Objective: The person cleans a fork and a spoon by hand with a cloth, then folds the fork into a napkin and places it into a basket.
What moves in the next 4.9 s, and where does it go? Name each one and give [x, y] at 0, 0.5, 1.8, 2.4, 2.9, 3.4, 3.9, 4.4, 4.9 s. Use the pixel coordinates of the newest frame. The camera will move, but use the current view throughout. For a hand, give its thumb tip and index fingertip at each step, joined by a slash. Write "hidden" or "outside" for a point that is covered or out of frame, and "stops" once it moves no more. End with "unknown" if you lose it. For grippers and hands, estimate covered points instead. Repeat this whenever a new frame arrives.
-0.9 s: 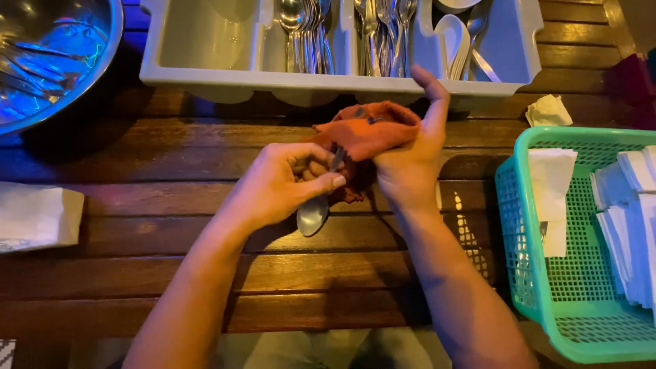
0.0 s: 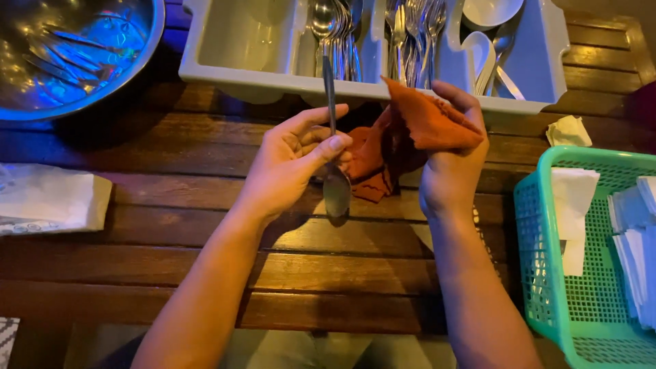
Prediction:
metal spoon: [333, 138] [363, 149] [381, 144] [389, 145] [393, 142] [394, 128] [392, 141] [394, 147] [378, 127]
orange cloth: [408, 131] [403, 137] [412, 135] [416, 136] [420, 134] [407, 138] [408, 140] [422, 134] [381, 153]
left hand: [344, 141]/[344, 106] [358, 161]/[353, 124] [360, 172]/[334, 88] [363, 173]/[328, 86] [365, 172]/[327, 87] [366, 167]/[310, 78] [368, 183]/[326, 85] [367, 188]/[339, 92] [345, 143]/[324, 84]
right hand: [415, 114]/[442, 88] [385, 128]/[419, 84] [408, 130]/[450, 79] [414, 118]/[457, 82] [431, 122]/[472, 81] [396, 125]/[444, 89] [405, 124]/[455, 80] [429, 112]/[471, 85] [367, 157]/[395, 105]

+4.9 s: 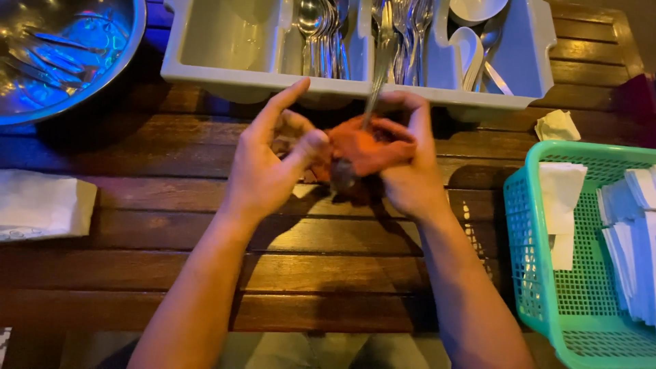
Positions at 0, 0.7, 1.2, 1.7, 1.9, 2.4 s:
metal spoon: [365, 125] [284, 127] [274, 124] [329, 141] [355, 149] [396, 117]
orange cloth: [364, 152] [339, 169] [336, 178] [378, 140] stops
left hand: [330, 142]/[308, 82] [273, 101]/[276, 87] [248, 92]/[248, 76] [268, 114]/[262, 115] [350, 186]/[363, 180] [361, 167]/[371, 170]
right hand: [354, 156]/[381, 102] [329, 181]/[349, 116] [321, 191]/[331, 130] [369, 155]/[363, 121] [379, 135]/[357, 155] [391, 116]/[380, 131]

